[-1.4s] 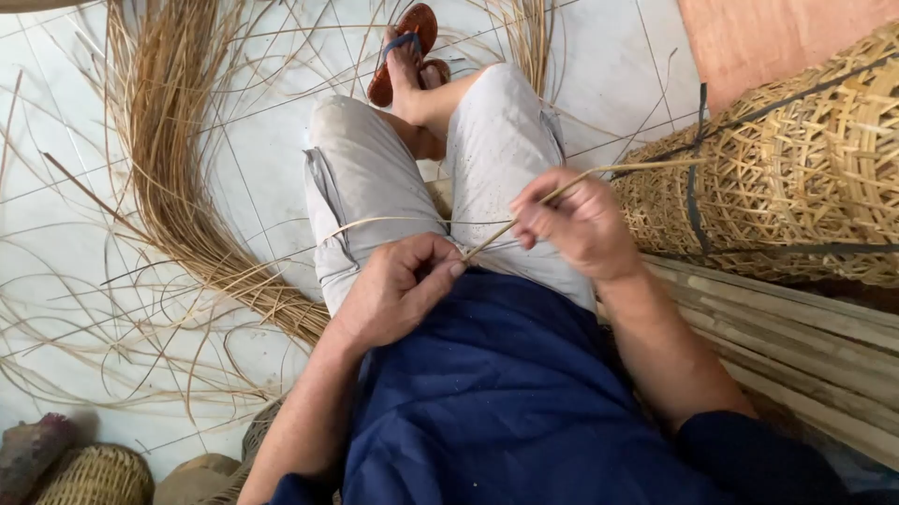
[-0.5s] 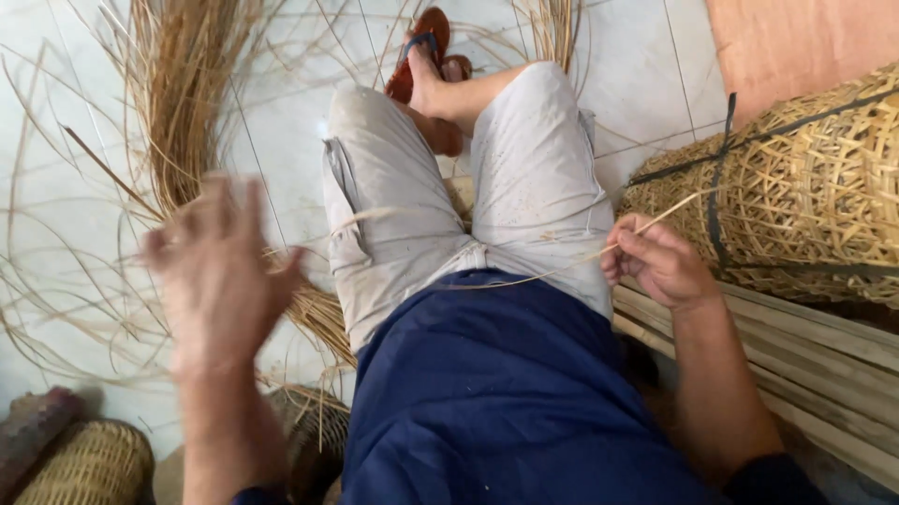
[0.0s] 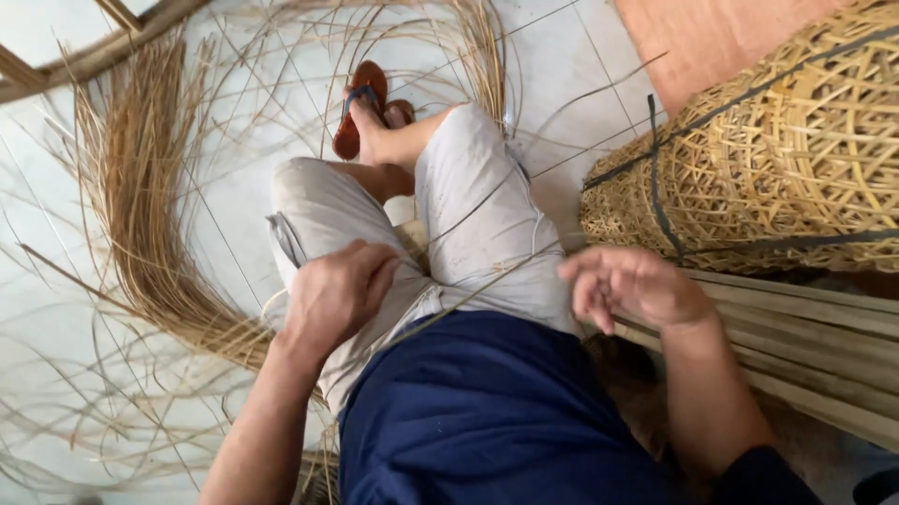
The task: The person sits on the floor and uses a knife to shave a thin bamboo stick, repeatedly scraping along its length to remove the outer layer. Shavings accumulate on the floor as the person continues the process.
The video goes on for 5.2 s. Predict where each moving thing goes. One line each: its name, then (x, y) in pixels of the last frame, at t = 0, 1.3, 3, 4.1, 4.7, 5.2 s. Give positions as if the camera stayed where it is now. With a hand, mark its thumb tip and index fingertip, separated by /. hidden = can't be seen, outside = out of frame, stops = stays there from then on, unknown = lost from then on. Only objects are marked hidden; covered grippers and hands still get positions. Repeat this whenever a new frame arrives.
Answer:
thin bamboo strip: (478, 290) (458, 181) (453, 241) (464, 280) (456, 291) (458, 298)
knife with black handle: hidden hidden hidden (452, 274) (444, 285) (431, 297)
right hand: (604, 286)/(559, 285) (550, 130)/(531, 135) unknown

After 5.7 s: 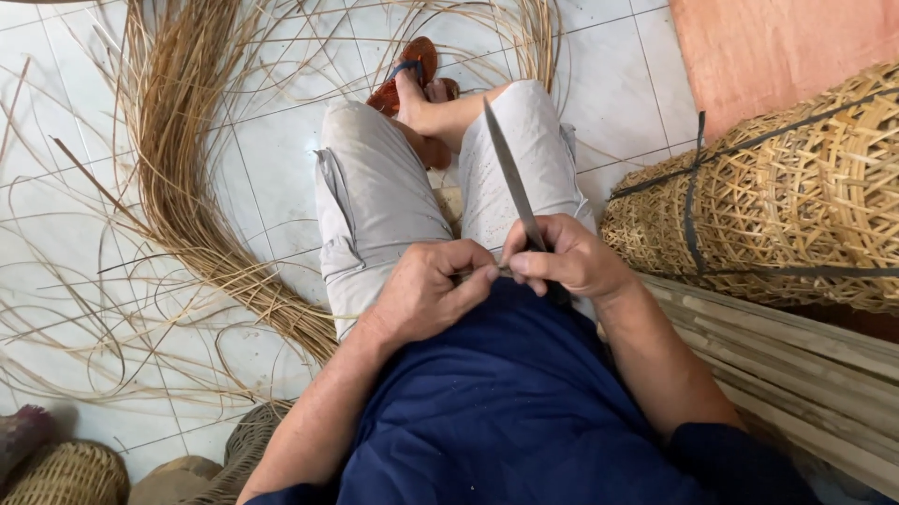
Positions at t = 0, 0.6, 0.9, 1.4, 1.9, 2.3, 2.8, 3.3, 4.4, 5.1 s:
thin bamboo strip: (500, 269) (472, 223) (487, 242) (489, 232) (487, 236) (464, 257) (479, 236) (452, 258) (470, 235) (468, 228)
knife with black handle: (523, 205) (525, 205) (483, 231) (457, 230) (449, 232) (455, 224) (446, 227) (463, 229) (449, 232) (542, 201)
left hand: (494, 268)/(496, 273) (463, 235)/(468, 235) (477, 247)/(483, 252) (488, 250)/(496, 259) (495, 255)/(499, 253) (479, 257)/(478, 259) (486, 256)/(489, 257) (483, 254)/(490, 241) (480, 256)/(483, 245) (457, 240)/(475, 230)
right hand: (511, 263)/(503, 261) (540, 233)/(500, 200) (506, 268)/(479, 221) (496, 274)/(479, 207) (485, 274)/(479, 199) (489, 265)/(495, 187) (482, 271)/(484, 192) (493, 264)/(489, 196) (482, 265)/(473, 199) (546, 217)/(525, 172)

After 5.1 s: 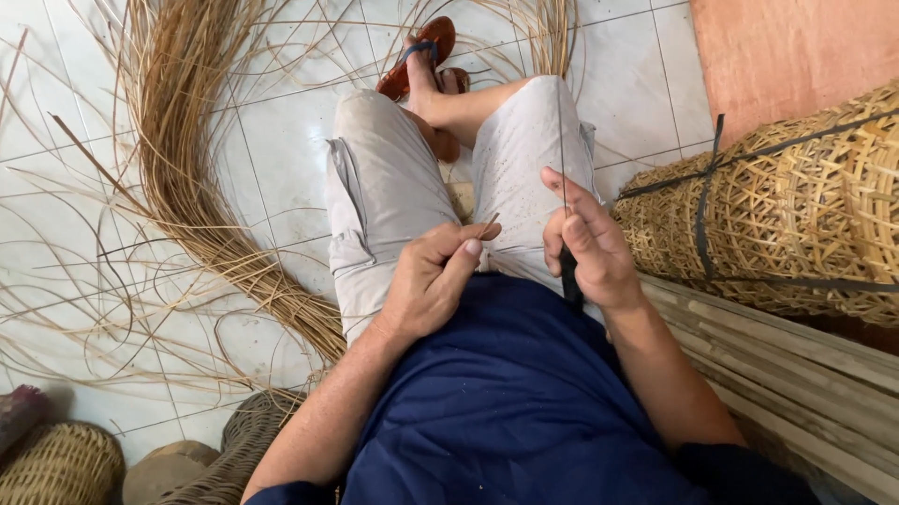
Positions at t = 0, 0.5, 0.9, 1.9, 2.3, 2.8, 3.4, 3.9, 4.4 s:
thin bamboo strip: (487, 229) (491, 236) (503, 236) (511, 245) (499, 241) stops
knife with black handle: (565, 203) (490, 219) (517, 217) (530, 196) (536, 190) (543, 188) (544, 189) (542, 192) (549, 186)
left hand: (475, 240)/(494, 231) (491, 237)/(494, 226) (497, 246)/(502, 233) (500, 251)/(506, 242) (494, 250)/(502, 243) (488, 255)/(497, 245) (493, 249)/(499, 237) (497, 248)/(498, 240) (489, 249)/(489, 246)
right hand: (569, 221)/(548, 172) (516, 261)/(496, 213) (535, 255)/(509, 212) (512, 253)/(505, 217) (505, 222)/(509, 217) (511, 221)/(508, 222) (513, 224)/(511, 221) stops

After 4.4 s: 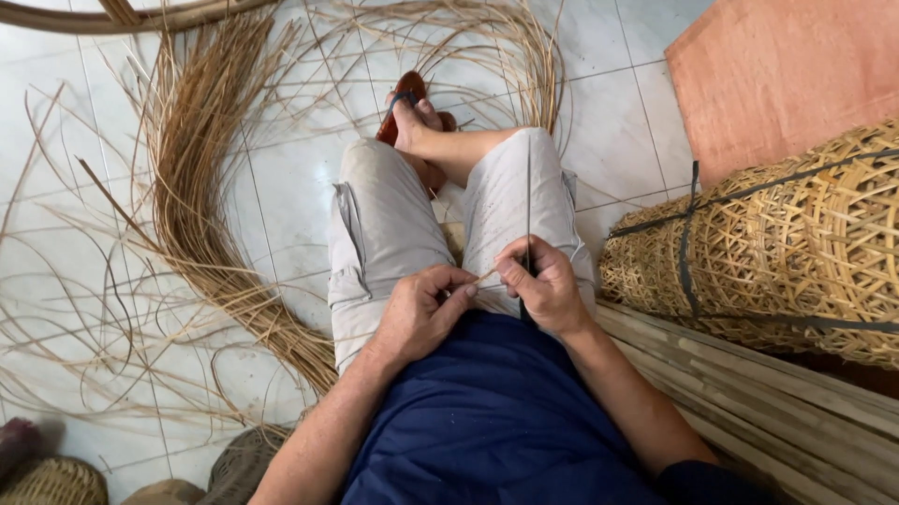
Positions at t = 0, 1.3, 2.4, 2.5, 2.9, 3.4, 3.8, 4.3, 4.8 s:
thin bamboo strip: (485, 278) (469, 267) (469, 268) (470, 267) (469, 271) (472, 270) (467, 268) (442, 288) (439, 287)
knife with black handle: (528, 227) (449, 261) (448, 262) (448, 261) (444, 269) (449, 265) (442, 263) stops
left hand: (473, 285)/(474, 282) (476, 287)/(478, 264) (476, 283)/(481, 277) (476, 285)/(479, 279) (467, 299)/(486, 272) (467, 296)/(477, 266) (472, 288)/(478, 275) (472, 287)/(473, 288) (473, 283)/(471, 286)
right hand: (500, 260)/(500, 262) (477, 301)/(464, 243) (476, 304)/(466, 238) (474, 302)/(464, 237) (471, 306)/(468, 230) (473, 304)/(467, 235) (466, 304)/(459, 228) (467, 308)/(457, 240) (466, 301)/(460, 227)

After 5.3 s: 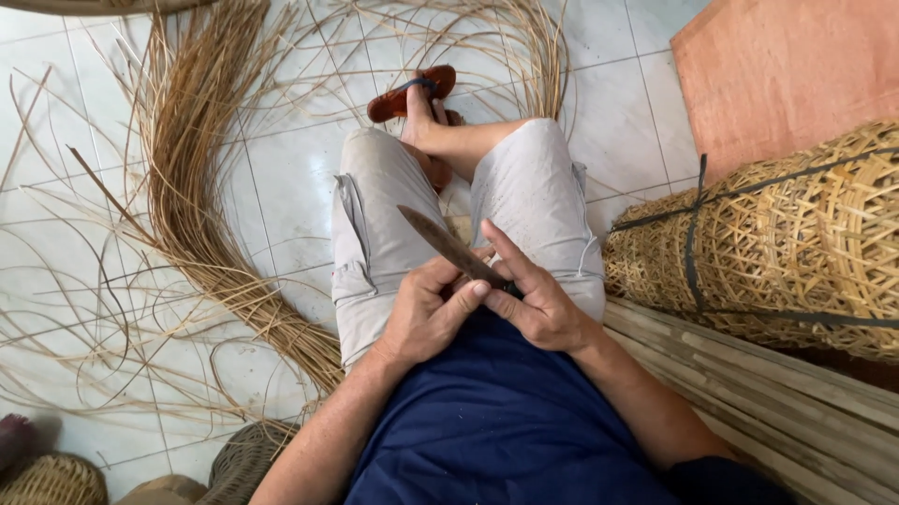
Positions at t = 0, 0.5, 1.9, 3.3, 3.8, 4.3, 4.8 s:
thin bamboo strip: (461, 282) (465, 285) (460, 291) (485, 282) (503, 247) (488, 269) (496, 260)
knife with black handle: (461, 255) (463, 261) (461, 265) (648, 194) (484, 251) (511, 251) (480, 254)
left hand: (498, 276)/(495, 275) (493, 286)/(492, 282) (490, 285)/(493, 286) (477, 286)/(485, 285) (479, 261)/(482, 252) (481, 284)/(485, 265) (484, 270)/(494, 266)
right hand: (486, 294)/(485, 220) (491, 299)/(487, 225) (486, 304)/(481, 230) (627, 223)/(608, 168) (511, 297)/(489, 242) (526, 288)/(508, 234) (501, 296)/(486, 242)

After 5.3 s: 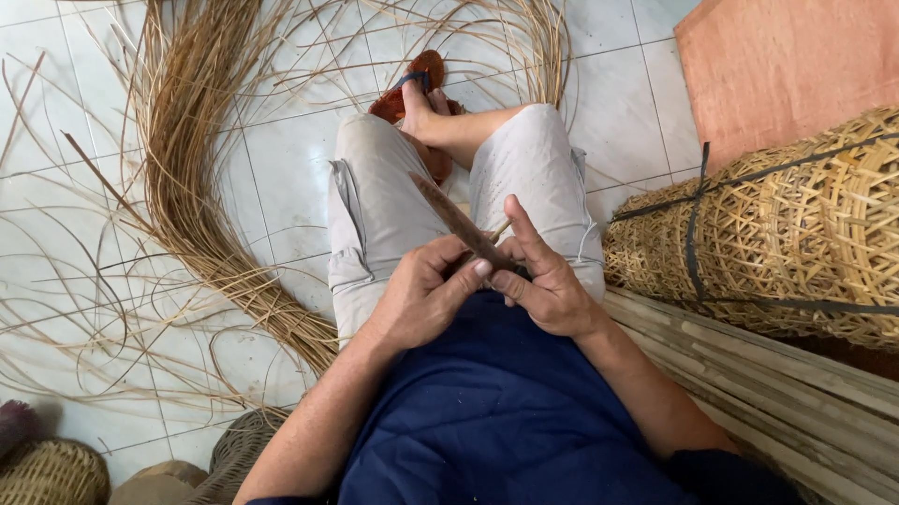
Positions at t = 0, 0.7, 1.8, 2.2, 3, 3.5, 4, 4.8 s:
thin bamboo strip: (494, 236) (490, 240) (482, 252) (480, 250) (478, 256) (488, 251) (497, 260) (485, 272)
knife with black handle: (471, 234) (458, 239) (453, 252) (454, 254) (487, 246) (508, 219) (526, 212) (580, 209)
left hand: (491, 262)/(495, 265) (499, 261)/(499, 274) (485, 271)/(489, 268) (484, 268)/(492, 266) (473, 261)/(480, 254) (480, 262)/(483, 246) (493, 267)/(498, 253) (445, 233)/(447, 244)
right hand: (497, 277)/(509, 202) (492, 278)/(496, 202) (484, 283)/(481, 213) (488, 284)/(490, 213) (508, 279)/(499, 213) (507, 283)/(497, 235) (499, 260)/(506, 244) (531, 253)/(541, 243)

